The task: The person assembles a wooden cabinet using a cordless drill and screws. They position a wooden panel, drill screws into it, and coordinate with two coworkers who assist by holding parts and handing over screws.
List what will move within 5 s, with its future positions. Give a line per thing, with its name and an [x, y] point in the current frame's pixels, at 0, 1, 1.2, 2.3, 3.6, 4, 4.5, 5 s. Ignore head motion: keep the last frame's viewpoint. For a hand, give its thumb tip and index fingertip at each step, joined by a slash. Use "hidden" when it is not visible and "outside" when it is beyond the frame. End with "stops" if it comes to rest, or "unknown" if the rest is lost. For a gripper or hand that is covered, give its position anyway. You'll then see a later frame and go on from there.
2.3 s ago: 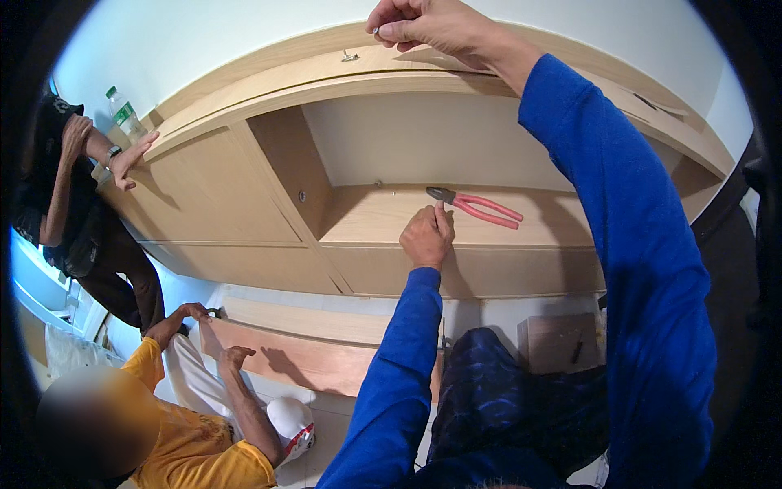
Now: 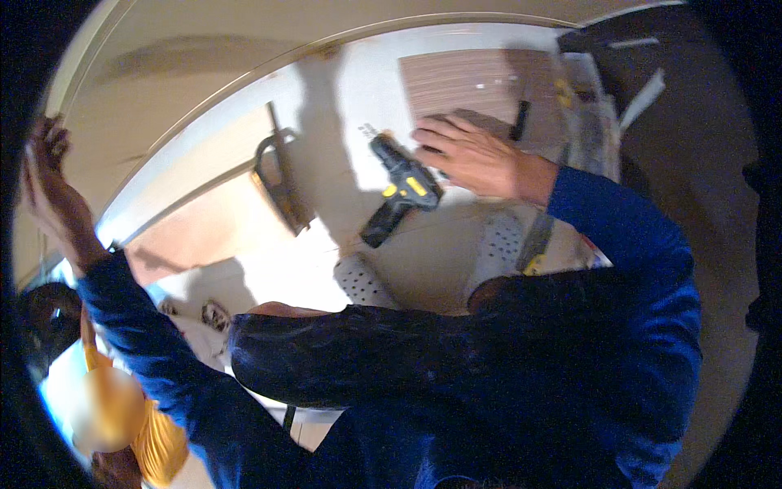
clear plastic bag with yellow item: [577, 104] [577, 104] [577, 104] [577, 104] [577, 104] [569, 96] [564, 77] [566, 72]
right hand: [447, 172]/[419, 151] [473, 86]/[460, 64] [489, 153]/[480, 128] [516, 213]/[515, 201] [541, 118]/[555, 98] [576, 80]/[574, 77] [576, 67]/[570, 59] [513, 130]/[499, 87]

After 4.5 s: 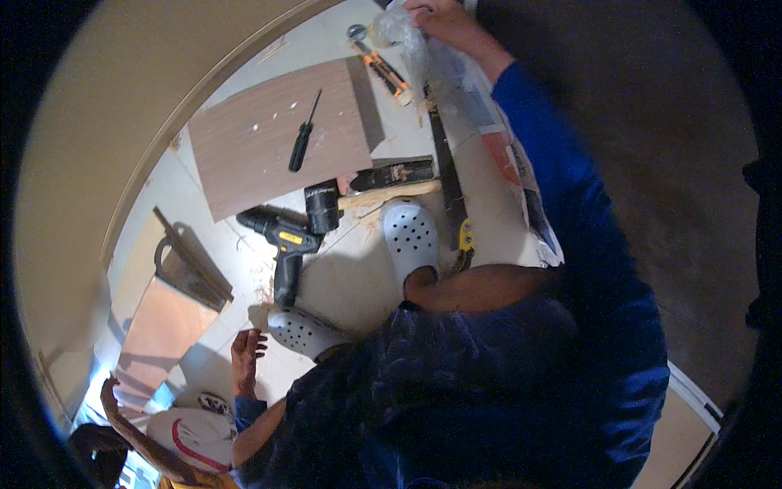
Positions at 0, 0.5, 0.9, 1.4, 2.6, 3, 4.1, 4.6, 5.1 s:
small silver screw: hidden hidden hidden hidden hidden [173, 152] [148, 264] [201, 301] [233, 319]
left hand: [253, 331]/[260, 333] [278, 338]/[285, 340] [307, 327]/[312, 343] [307, 328]/[312, 343] [180, 153]/[172, 136] [179, 153]/[170, 143] [139, 267]/[161, 264] [184, 345]/[200, 335] [224, 340]/[233, 338]
right hand: [411, 15]/[404, 11] [348, 128]/[302, 98] [344, 148]/[296, 126] [349, 163]/[302, 121] [376, 144]/[343, 102] [381, 150]/[344, 103] [152, 274]/[155, 251] [207, 286]/[207, 280] [234, 318]/[234, 314]

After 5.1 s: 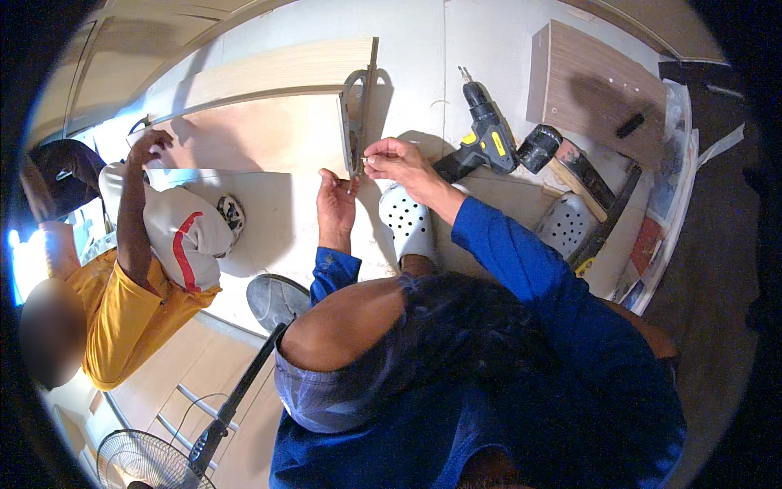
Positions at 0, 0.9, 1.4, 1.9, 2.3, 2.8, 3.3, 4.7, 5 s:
small wooden stool: [599, 93] [599, 93] [599, 93] [599, 93] [599, 93] [599, 93] [599, 93] [545, 42] [538, 43]
clear plastic bag with yellow item: [676, 116] [676, 116] [676, 116] [676, 116] [676, 116] [676, 116] [676, 116] [647, 96] [660, 135]
small silver screw: [364, 159] [367, 140] [353, 128] hidden hidden hidden hidden hidden hidden
left hand: [319, 170]/[331, 175] [332, 149]/[345, 148] [340, 158]/[353, 158] [341, 162]/[354, 156] [353, 178]/[368, 175] [318, 125]/[332, 129] [422, 195]/[426, 163] [449, 33]/[444, 35] [448, 29]/[437, 31]
right hand: [368, 159]/[367, 155] [371, 138]/[369, 137] [363, 132]/[355, 117] [399, 90]/[391, 85] [481, 47]/[476, 39] [540, 16]/outside unknown

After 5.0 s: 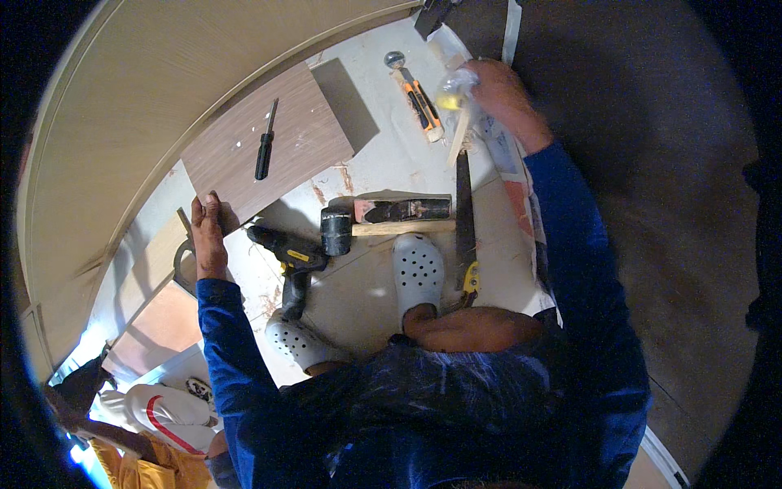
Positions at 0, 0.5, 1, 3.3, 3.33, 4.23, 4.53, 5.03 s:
small wooden stool: [266, 147] [266, 145] [268, 140] [286, 148] stops
clear plastic bag with yellow item: [457, 93] [517, 71] [483, 79] [210, 345] stops
small silver screw: hidden hidden hidden [103, 373] [104, 372] [120, 367] [124, 363] [127, 362]
left hand: [208, 196]/[214, 192] [212, 193]/[220, 188] [216, 195]/[221, 194] [323, 376]/[321, 344] [325, 376]/[323, 348] [329, 372]/[325, 343] stops
right hand: [476, 86]/[465, 68] [568, 62]/[548, 38] [528, 46]/[515, 41] [98, 374]/[96, 366] [98, 373]/[97, 364] [113, 366]/[115, 358] [116, 359]/[121, 358] [117, 357]/[124, 359]

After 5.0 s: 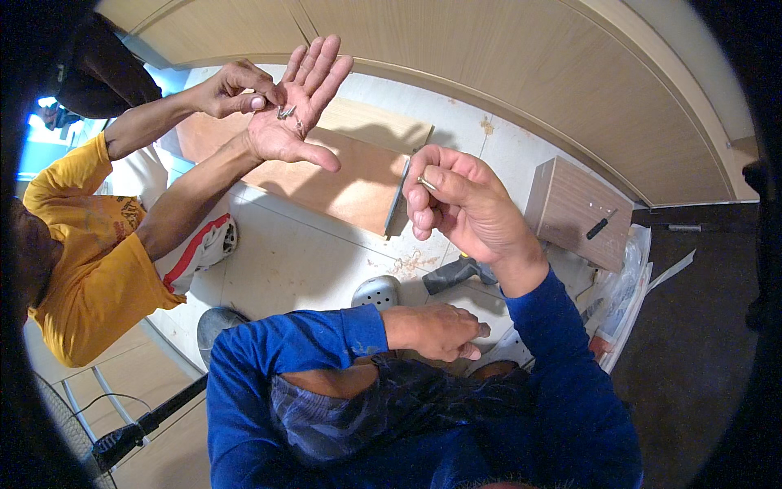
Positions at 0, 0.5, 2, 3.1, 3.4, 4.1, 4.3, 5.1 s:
small silver screw: [426, 185] [408, 182] hidden hidden hidden hidden hidden hidden
left hand: [477, 358]/[481, 334] [471, 355]/[470, 335] [379, 164]/[402, 162] [374, 123]/[366, 159] [354, 57]/[353, 92] [440, 203]/[446, 224] [435, 206]/[446, 228] [451, 230]/[464, 241]
right hand: [434, 167]/[411, 176] [414, 171]/[404, 166] [277, 151]/[281, 111] [500, 19]/[493, 6] outside/[624, 3] [629, 8]/[621, 11] [623, 11]/[618, 12] [623, 16]/[620, 15]

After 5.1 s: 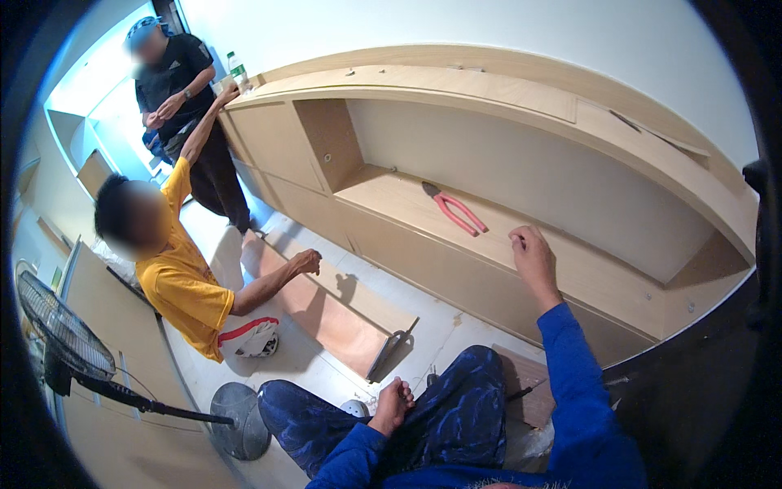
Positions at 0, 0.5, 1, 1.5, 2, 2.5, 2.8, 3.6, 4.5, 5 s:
handful of silver screws: hidden hidden hidden [346, 341] [349, 323] hidden hidden hidden [447, 262] [413, 326]
left hand: [399, 378]/[405, 385] [381, 396]/[388, 391] [359, 332]/[370, 328] [342, 328]/[350, 321] [342, 306]/[351, 304] [378, 209]/[386, 206] [396, 107]/[416, 117] [392, 84]/[426, 98] [422, 240]/[440, 230] [396, 305]/[424, 303]
right hand: [517, 238]/[517, 236] [517, 238]/[517, 236] [372, 51]/[364, 49] [372, 66]/[367, 67] [384, 70]/[381, 68] [404, 73]/[398, 71] [410, 76]/[405, 72] [416, 83]/[415, 76] [438, 251]/[435, 244] [413, 303]/[419, 311]

